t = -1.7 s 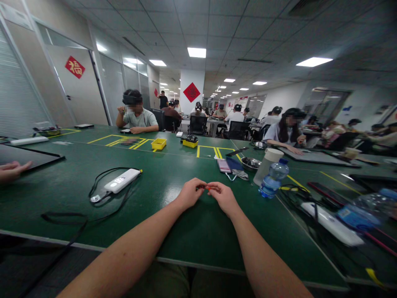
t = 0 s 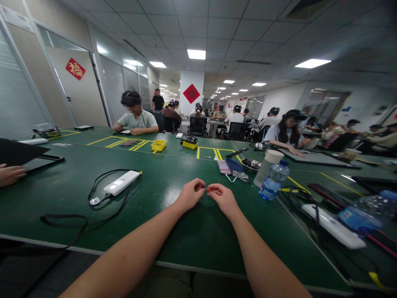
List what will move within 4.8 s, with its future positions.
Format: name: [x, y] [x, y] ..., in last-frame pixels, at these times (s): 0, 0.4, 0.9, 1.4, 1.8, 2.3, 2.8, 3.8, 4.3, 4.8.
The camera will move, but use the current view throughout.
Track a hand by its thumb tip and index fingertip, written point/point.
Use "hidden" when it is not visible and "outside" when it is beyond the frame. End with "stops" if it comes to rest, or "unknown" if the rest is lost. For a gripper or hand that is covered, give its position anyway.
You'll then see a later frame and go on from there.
left hand: [204, 190]/[206, 187] [205, 190]/[204, 187] [206, 193]/[207, 188] [206, 195]/[208, 190] [204, 195]/[208, 188] [203, 196]/[207, 181] [209, 192]/[212, 196] [212, 200]/[212, 193] [162, 178]/[162, 177] [164, 178]/[158, 176]
right hand: [210, 193]/[209, 188] [212, 190]/[212, 188] [210, 194]/[211, 190] [209, 196]/[208, 190] [207, 198]/[206, 187] [206, 199]/[201, 191] [207, 198]/[205, 191] [214, 189]/[212, 186] [213, 190]/[210, 194] [212, 190]/[210, 196]

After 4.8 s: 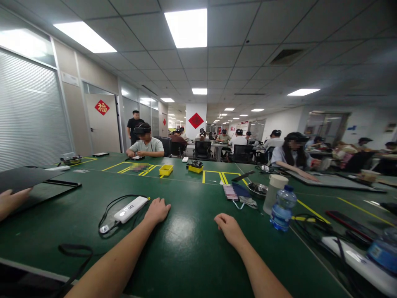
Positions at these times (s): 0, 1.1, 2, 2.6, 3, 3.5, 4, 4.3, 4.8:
left hand: [171, 205]/[165, 202] [209, 227]/[215, 229] [206, 223]/[208, 219] [210, 223]/[211, 219] [209, 219]/[212, 219] [209, 219]/[212, 218] [210, 225]/[212, 219] [210, 219]/[212, 215] [211, 219]/[212, 216]
right hand: [218, 218]/[217, 225] [215, 235]/[210, 229] [216, 224]/[214, 224] [215, 220]/[213, 222] [214, 221]/[213, 223] [217, 220]/[214, 222] [215, 223]/[215, 220] [217, 217]/[217, 220] [217, 221]/[216, 220]

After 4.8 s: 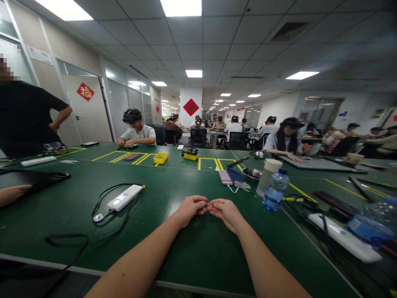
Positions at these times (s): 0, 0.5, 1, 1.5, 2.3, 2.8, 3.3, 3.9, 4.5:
left hand: [206, 203]/[207, 200] [204, 201]/[206, 200] [202, 199]/[205, 199] [205, 205]/[206, 200] [203, 204]/[205, 201] [199, 193]/[205, 200] [206, 205]/[207, 202] [204, 201]/[207, 201] [200, 194]/[207, 200]
right hand: [213, 204]/[211, 203] [212, 204]/[212, 203] [215, 202]/[211, 203] [214, 204]/[211, 203] [213, 201]/[212, 204] [222, 193]/[213, 203] [213, 203]/[212, 203] [214, 199]/[212, 203] [220, 194]/[213, 203]

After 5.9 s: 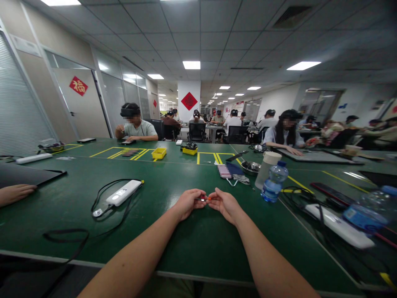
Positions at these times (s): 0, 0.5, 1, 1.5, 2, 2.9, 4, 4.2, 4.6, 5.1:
left hand: [202, 193]/[206, 194] [206, 199]/[206, 192] [205, 201]/[206, 196] [205, 199]/[206, 194] [205, 194]/[207, 202] [199, 189]/[208, 199] [204, 198]/[206, 195] [205, 197]/[207, 195] [203, 195]/[204, 195] [201, 194]/[203, 198]
right hand: [216, 189]/[211, 196] [210, 198]/[210, 197] [211, 199]/[210, 192] [211, 199]/[209, 193] [211, 195]/[208, 198] [214, 191]/[209, 198] [211, 199]/[211, 197] [212, 199]/[211, 195] [212, 197]/[209, 196] [220, 187]/[210, 196]

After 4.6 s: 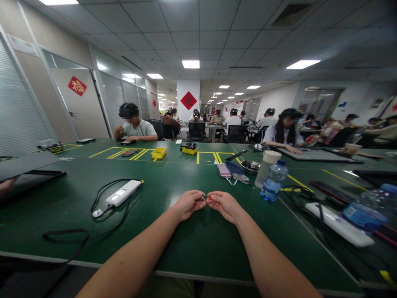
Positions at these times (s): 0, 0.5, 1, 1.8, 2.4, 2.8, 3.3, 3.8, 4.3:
right hand: [211, 197]/[209, 195] [220, 187]/[209, 196] [219, 187]/[209, 196] [211, 196]/[211, 194] [212, 195]/[209, 190] [213, 196]/[209, 193] [215, 192]/[214, 189] [215, 192]/[215, 190] [212, 195]/[210, 192]

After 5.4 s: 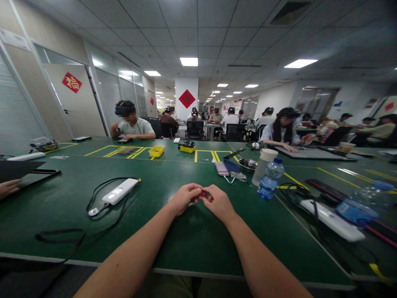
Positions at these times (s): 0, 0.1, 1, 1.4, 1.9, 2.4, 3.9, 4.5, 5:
left hand: [202, 191]/[204, 191] [202, 193]/[204, 191] [194, 187]/[194, 187] [189, 184]/[191, 186] [184, 183]/[181, 187] [153, 177]/[153, 177] [203, 203]/[207, 200] [200, 198]/[203, 194] [206, 217]/[207, 214]
right hand: [204, 198]/[201, 191] [204, 198]/[201, 192] [208, 192]/[206, 191] [209, 192]/[206, 193] [207, 194]/[205, 199] [206, 195]/[205, 201] [206, 202]/[205, 197] [207, 198]/[206, 197] [209, 193]/[208, 193]

